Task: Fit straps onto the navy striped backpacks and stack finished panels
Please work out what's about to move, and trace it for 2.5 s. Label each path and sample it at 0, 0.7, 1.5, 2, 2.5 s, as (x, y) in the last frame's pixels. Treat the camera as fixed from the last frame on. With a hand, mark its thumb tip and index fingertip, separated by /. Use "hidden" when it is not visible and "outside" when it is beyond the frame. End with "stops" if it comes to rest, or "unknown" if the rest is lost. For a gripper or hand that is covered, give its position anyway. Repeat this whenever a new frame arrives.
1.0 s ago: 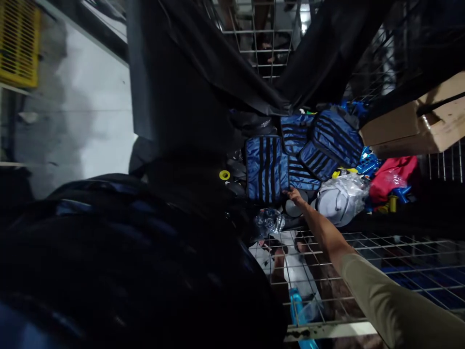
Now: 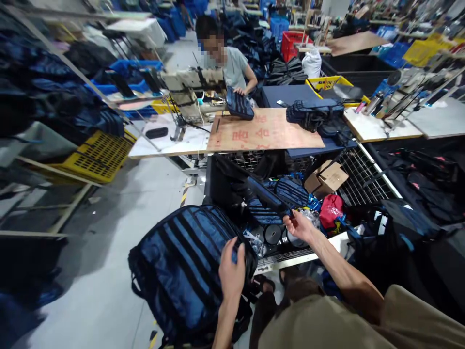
navy striped backpack panel: (258, 208) (284, 235) (285, 228) (326, 223) (330, 206)
left hand: (242, 245)/(237, 237) (280, 227)/(276, 224) (291, 238)/(287, 238) (246, 243)/(236, 254) (241, 222)/(240, 215)

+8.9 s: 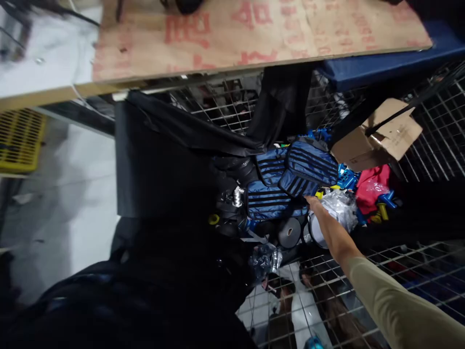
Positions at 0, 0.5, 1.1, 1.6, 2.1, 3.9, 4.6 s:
navy striped backpack panel: hidden (307, 167) (357, 264) hidden hidden hidden hidden

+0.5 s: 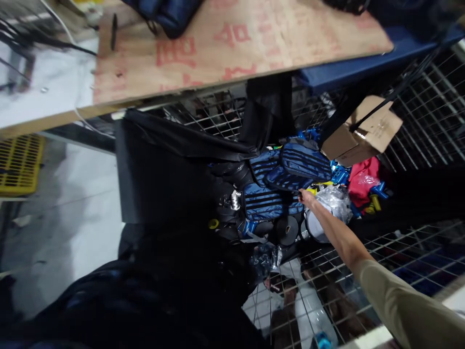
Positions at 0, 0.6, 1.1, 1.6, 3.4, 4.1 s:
navy striped backpack panel: (298, 165) (316, 232) hidden hidden hidden hidden
right hand: (299, 187)/(297, 190) (382, 264)/(417, 293) unknown

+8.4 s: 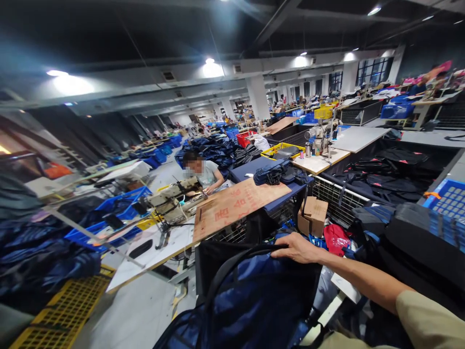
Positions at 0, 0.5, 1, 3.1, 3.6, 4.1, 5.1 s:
navy striped backpack panel: (262, 301) (199, 332) outside (201, 306) stops
navy striped backpack panel: hidden (274, 278) (274, 278) (264, 254) (265, 261) (268, 279) (266, 299)
right hand: (271, 256)/(274, 258) (227, 320)/(242, 315) (219, 345)/(223, 322) (277, 261)/(276, 264) unknown

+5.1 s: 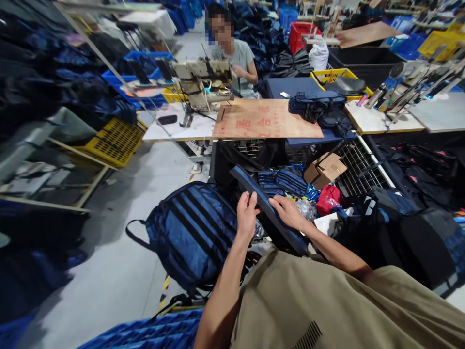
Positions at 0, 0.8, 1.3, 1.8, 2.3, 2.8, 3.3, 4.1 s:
navy striped backpack panel: (267, 208) (261, 211) (298, 194) (302, 171) (274, 211) (302, 210) (269, 205) (278, 198)
left hand: (259, 194)/(259, 196) (243, 177)/(236, 185) unknown
right hand: (270, 200)/(278, 211) (263, 210)/(271, 215) (314, 174)/(310, 175) (312, 177)/(307, 175) (280, 222)/(278, 211) (307, 196)/(309, 189) (300, 221)/(305, 210) (310, 187)/(307, 184)

